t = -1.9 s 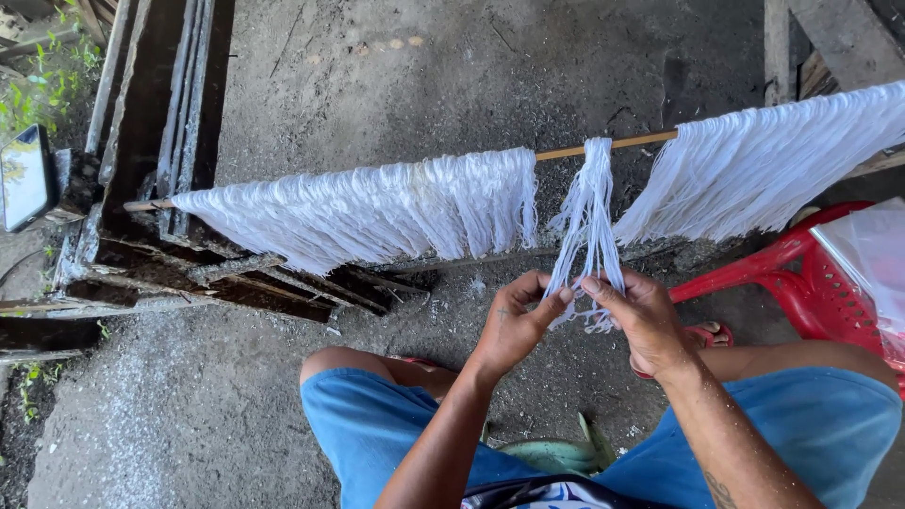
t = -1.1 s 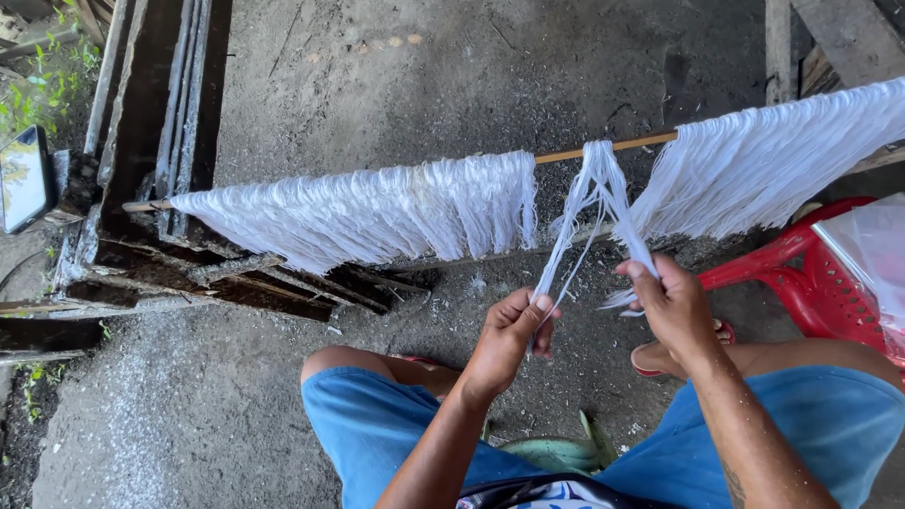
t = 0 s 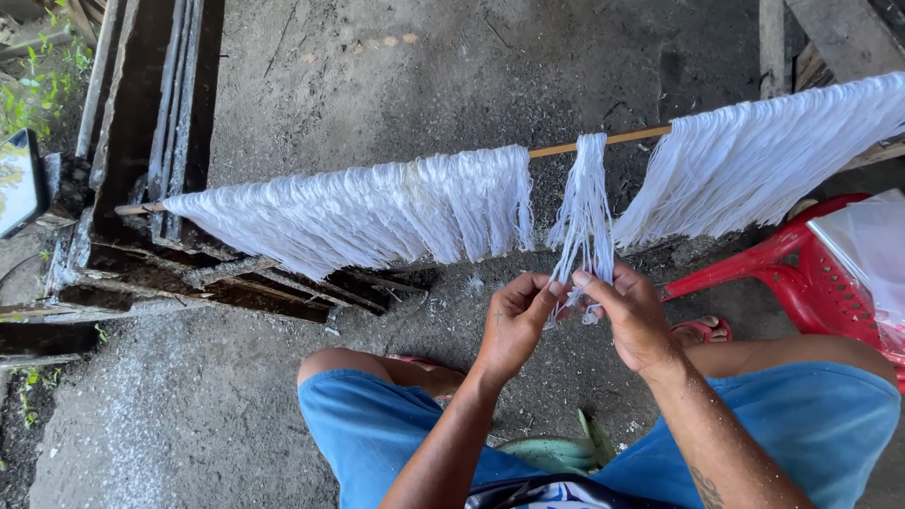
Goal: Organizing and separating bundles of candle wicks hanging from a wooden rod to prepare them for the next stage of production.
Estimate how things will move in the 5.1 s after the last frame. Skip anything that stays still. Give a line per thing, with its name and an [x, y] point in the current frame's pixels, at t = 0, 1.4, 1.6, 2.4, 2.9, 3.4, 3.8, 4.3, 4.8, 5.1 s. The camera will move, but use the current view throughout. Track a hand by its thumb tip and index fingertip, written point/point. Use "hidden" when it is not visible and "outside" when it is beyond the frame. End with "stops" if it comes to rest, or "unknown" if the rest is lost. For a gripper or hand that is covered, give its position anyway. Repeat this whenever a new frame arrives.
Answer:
small bundle of white candle wicks: [585, 219] [590, 211] [593, 209] [596, 210] [588, 223] [587, 216] [604, 222] [603, 206] [574, 229] [574, 219]
left hand: [561, 282]/[567, 290] [539, 258]/[552, 260] [534, 267]/[545, 278] [528, 289]/[539, 283] [548, 293]/[543, 293] [562, 295]/[559, 296] [594, 335]/[594, 343] [586, 224]/[593, 223] [571, 274]/[574, 279] [539, 274]/[543, 268]
right hand: [569, 275]/[570, 274] [588, 271]/[594, 266] [606, 274]/[606, 269] [606, 268]/[608, 271] [572, 282]/[569, 277] [563, 283]/[561, 282] [605, 274]/[597, 277] [645, 284]/[641, 279] [585, 269]/[579, 266] [616, 272]/[610, 268]

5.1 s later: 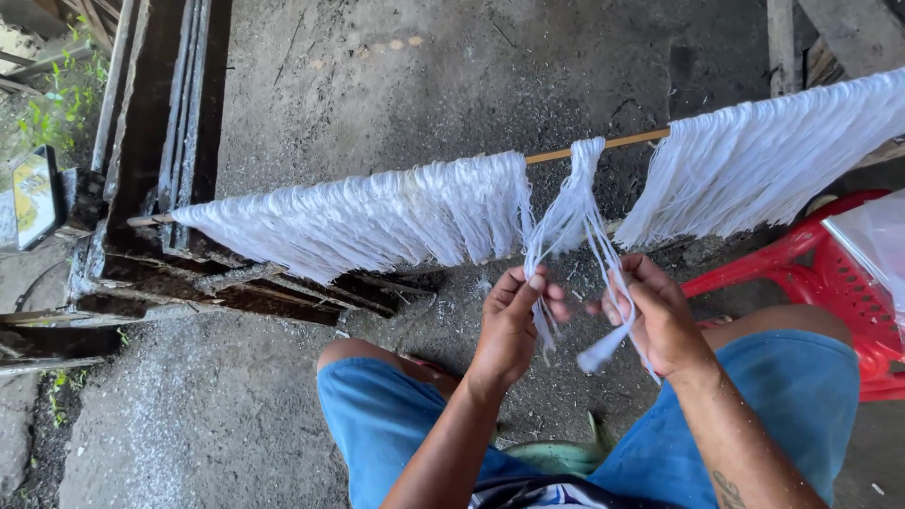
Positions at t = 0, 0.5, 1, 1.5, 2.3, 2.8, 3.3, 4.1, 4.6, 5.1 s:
left hand: [539, 279]/[543, 273] [603, 304]/[595, 300] [583, 303]/[576, 305] [568, 307]/[567, 310] [552, 295]/[554, 290] [539, 283]/[536, 285] [558, 280]/[555, 273] [560, 272]/[568, 277] [572, 291]/[575, 301] [569, 323]/[567, 328]
right hand: [617, 277]/[611, 273] [584, 322]/[573, 316] [589, 284]/[570, 278] [621, 272]/[611, 269] [599, 276]/[588, 272] [584, 284]/[580, 285] [585, 293]/[585, 292] [602, 281]/[595, 281] [582, 270]/[566, 271] [574, 292]/[565, 298]

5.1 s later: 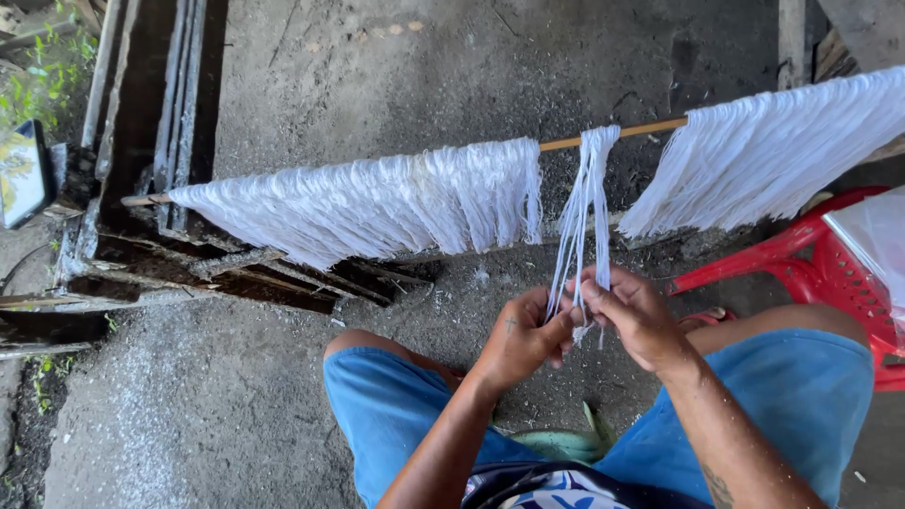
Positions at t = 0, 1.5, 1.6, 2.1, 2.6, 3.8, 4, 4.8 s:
small bundle of white candle wicks: [587, 219] [586, 218] [580, 221] [605, 212] [734, 151] hidden hidden hidden
small bundle of white candle wicks: hidden hidden hidden hidden hidden [567, 199] [590, 181] [609, 222]
left hand: [579, 313]/[576, 318] [549, 316]/[561, 312] [554, 318]/[563, 310] [513, 304]/[529, 315] [538, 325]/[547, 317] [536, 169]/[512, 147] [523, 172]/[503, 148] [572, 252]/[575, 224]
right hand: [584, 283]/[574, 288] [586, 273]/[575, 276] [563, 284]/[552, 283] [619, 272]/[608, 276] [804, 231]/[799, 225] [553, 166]/[556, 165] [598, 151]/[594, 159] [597, 273]/[580, 278]

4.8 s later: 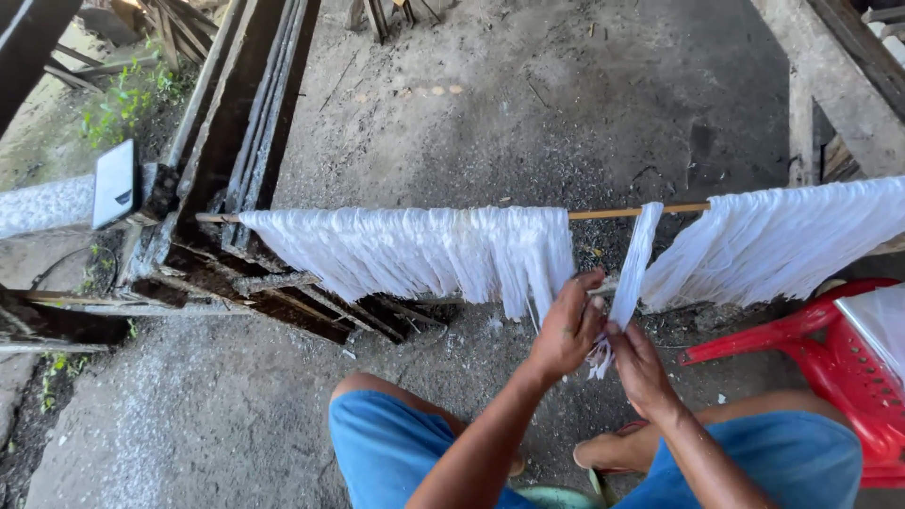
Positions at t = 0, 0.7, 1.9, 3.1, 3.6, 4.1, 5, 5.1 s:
small bundle of white candle wicks: [631, 280] [638, 285] [618, 281] stops
left hand: [596, 303]/[600, 277] [646, 305]/[648, 295] [600, 315]/[607, 314] [615, 332]/[609, 332] [597, 330]/[596, 319] [598, 345]/[594, 342] [596, 389]/[593, 393] [600, 386]/[597, 390]
right hand: [615, 327]/[598, 330] [620, 361]/[604, 372] [669, 302]/[666, 301] [616, 329]/[609, 323] [630, 328]/[624, 314] [631, 358]/[626, 327] [658, 333]/[660, 335] [622, 355]/[622, 346]

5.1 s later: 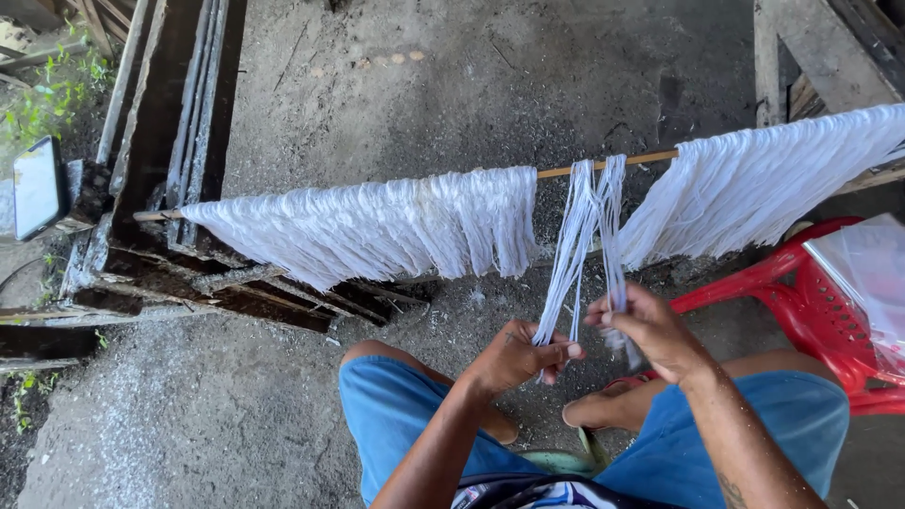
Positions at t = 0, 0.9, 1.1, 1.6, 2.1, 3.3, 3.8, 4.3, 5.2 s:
left hand: [578, 353]/[575, 358] [562, 309]/[559, 312] [586, 324]/[577, 324] [586, 318]/[579, 321] [578, 304]/[577, 309] [563, 296]/[561, 302] [555, 297]/[553, 307] [561, 319]/[556, 333] [567, 292]/[557, 288]
right hand: [599, 319]/[599, 310] [587, 298]/[586, 298] [579, 300]/[581, 303] [584, 293]/[581, 286] [586, 293]/[586, 295] [574, 287]/[571, 288] [571, 290]/[567, 289] [610, 271]/[621, 283] [567, 273]/[565, 271]

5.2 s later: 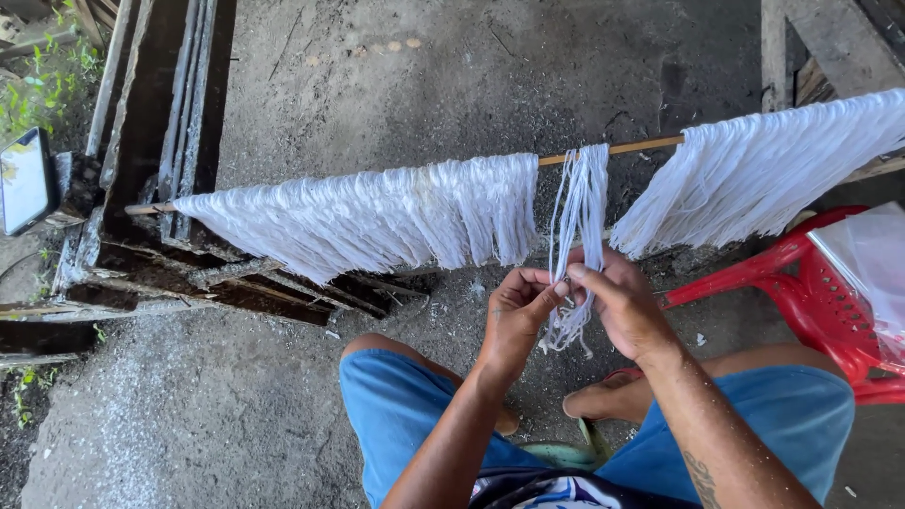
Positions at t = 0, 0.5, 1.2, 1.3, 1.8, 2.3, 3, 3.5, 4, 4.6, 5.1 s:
small bundle of white candle wicks: [581, 233] [608, 226] [591, 226] [594, 225] [593, 231] [594, 235] [587, 238] [588, 231] [585, 238] [585, 209] [599, 222]
left hand: [570, 285]/[560, 281] [525, 274]/[527, 282] [566, 262]/[556, 268] [573, 246]/[569, 251] [580, 285]/[576, 280] [559, 313]/[558, 315] [548, 299]/[550, 305] [539, 299]/[542, 307] [558, 231]/[561, 235] [564, 219]/[566, 227] [543, 237]/[546, 236]
right hand: [570, 266]/[568, 264] [632, 262]/[632, 263] [576, 253]/[576, 255] [577, 250]/[577, 251] [580, 276]/[582, 264] [595, 289]/[587, 274] [561, 290]/[558, 284] [582, 286]/[587, 283] [555, 292]/[554, 289] [574, 207]/[575, 208] [590, 232]/[581, 231]

